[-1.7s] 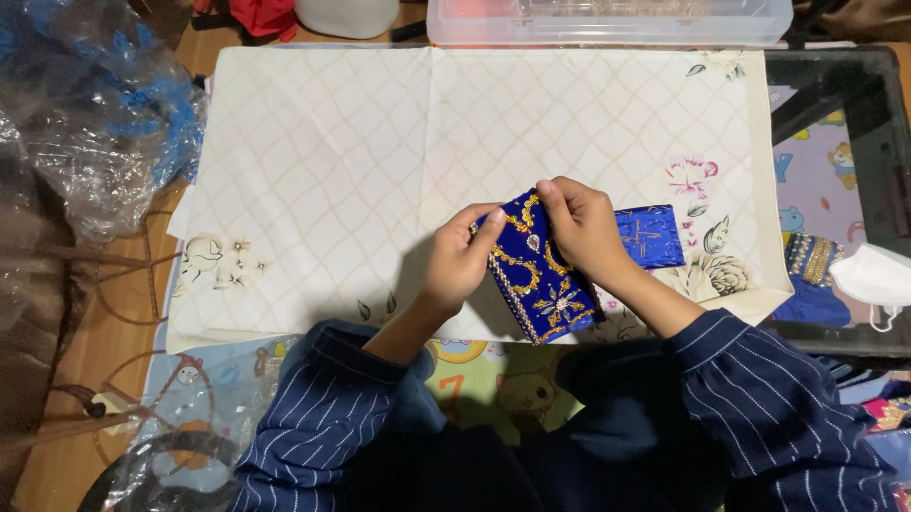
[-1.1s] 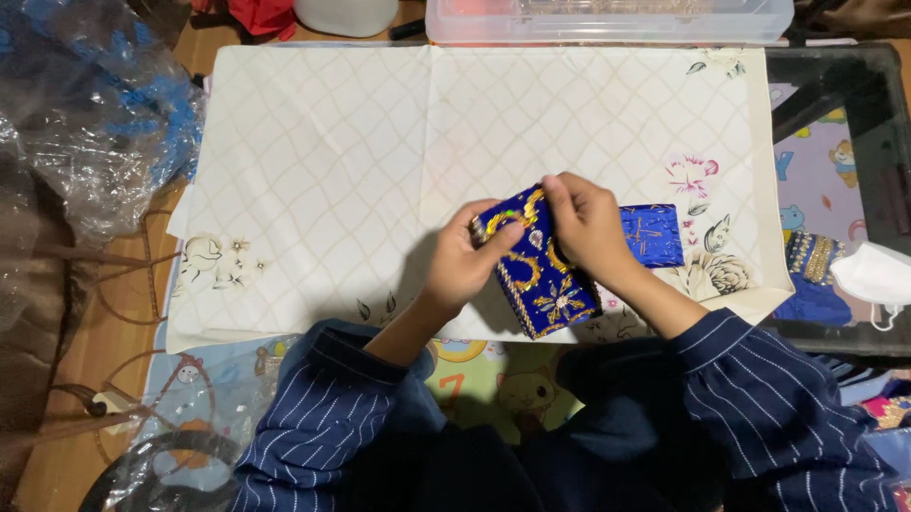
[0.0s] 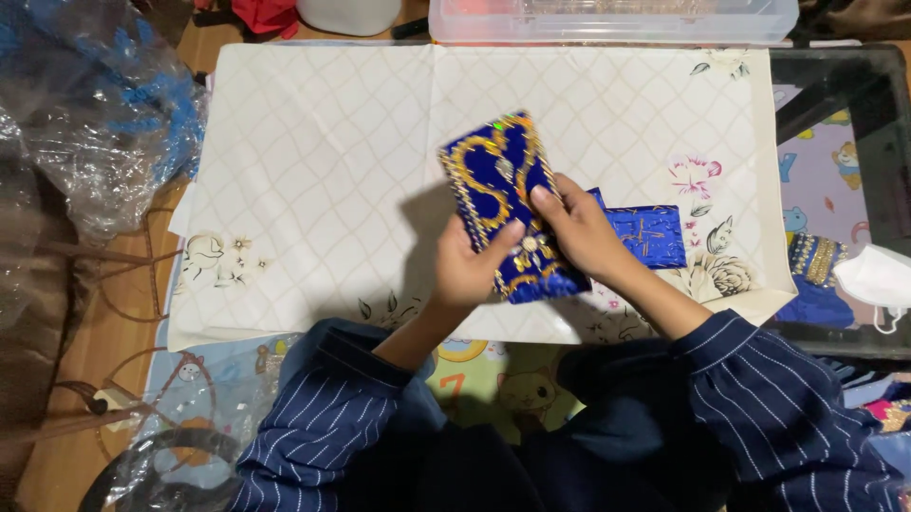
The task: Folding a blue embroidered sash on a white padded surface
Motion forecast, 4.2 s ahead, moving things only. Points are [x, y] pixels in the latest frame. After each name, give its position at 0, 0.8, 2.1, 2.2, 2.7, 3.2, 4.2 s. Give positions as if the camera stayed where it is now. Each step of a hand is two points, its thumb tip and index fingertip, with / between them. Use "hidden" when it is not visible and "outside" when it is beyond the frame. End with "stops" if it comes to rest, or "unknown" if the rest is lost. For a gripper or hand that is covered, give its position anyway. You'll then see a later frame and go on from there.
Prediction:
blue sash with gold embroidery: [510, 206] [491, 192] [524, 216] [530, 209] [526, 215] [523, 216] [537, 250]
left hand: [525, 224]/[502, 215] [521, 239]/[480, 181] [513, 225]/[466, 174] [514, 225]/[474, 171] [505, 222]/[505, 189] [511, 222]/[492, 182] [524, 230]/[519, 219]
right hand: [526, 191]/[522, 206] [517, 205]/[536, 221] [530, 195]/[543, 194] [535, 190]/[543, 190] [530, 191]/[538, 198] [551, 179]/[541, 209] [549, 167]/[537, 199]

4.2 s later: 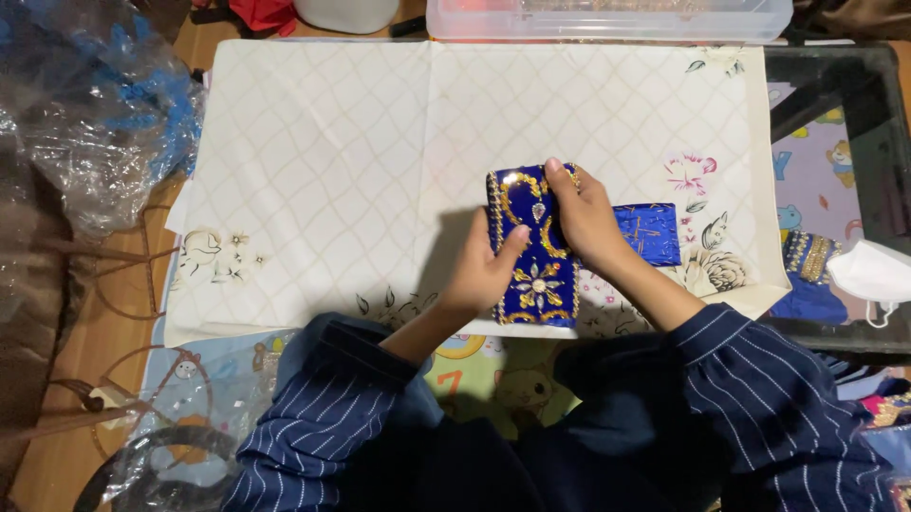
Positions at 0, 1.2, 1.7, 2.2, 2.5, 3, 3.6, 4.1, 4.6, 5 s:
blue sash with gold embroidery: [537, 246] [538, 194] [534, 197] [471, 185] [469, 185] [485, 194] [508, 191] [522, 192] [512, 196] [511, 195]
left hand: [524, 226]/[518, 215] [545, 236]/[531, 212] [542, 236]/[525, 218] [473, 193]/[432, 173] [471, 195]/[429, 166] [505, 213]/[455, 186] [540, 236]/[497, 186] [518, 212]/[493, 172] [479, 194]/[471, 182] [500, 199]/[481, 182]
right hand: [549, 163]/[536, 196] [549, 172]/[540, 187] [547, 174]/[537, 170] [512, 224]/[528, 225] [517, 209]/[526, 216] [527, 193]/[511, 182] [540, 188]/[533, 193] [540, 189]/[540, 199] [530, 203]/[527, 198] [531, 197]/[536, 200]

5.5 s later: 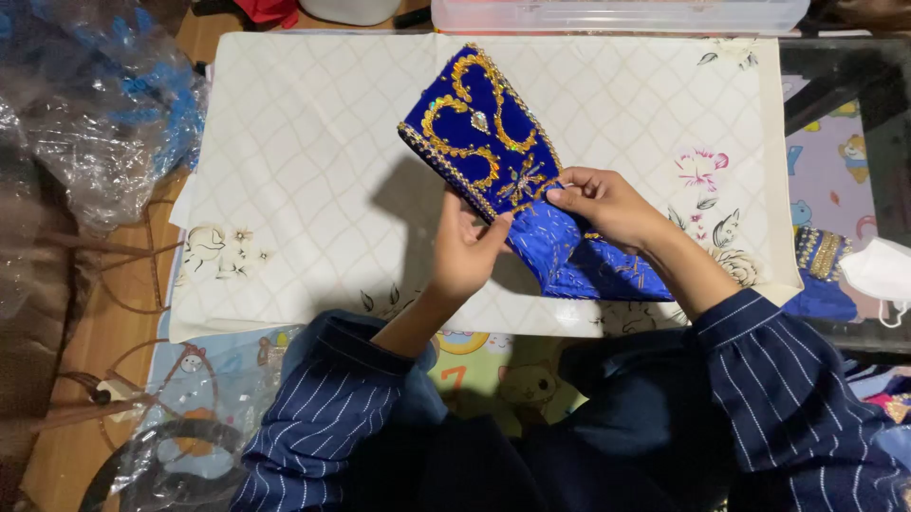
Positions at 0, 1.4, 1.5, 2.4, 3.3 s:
blue sash with gold embroidery: [512, 182] [558, 232] [550, 231] [517, 204] [506, 215]
left hand: [509, 213]/[463, 165] [524, 214]/[506, 190] [530, 225]/[509, 196] [524, 213]/[468, 175] [482, 172]/[467, 151]
right hand: [545, 193]/[550, 197] [556, 182]/[535, 180] [553, 184]/[530, 165] [545, 181]/[535, 194] [526, 201]/[534, 207]

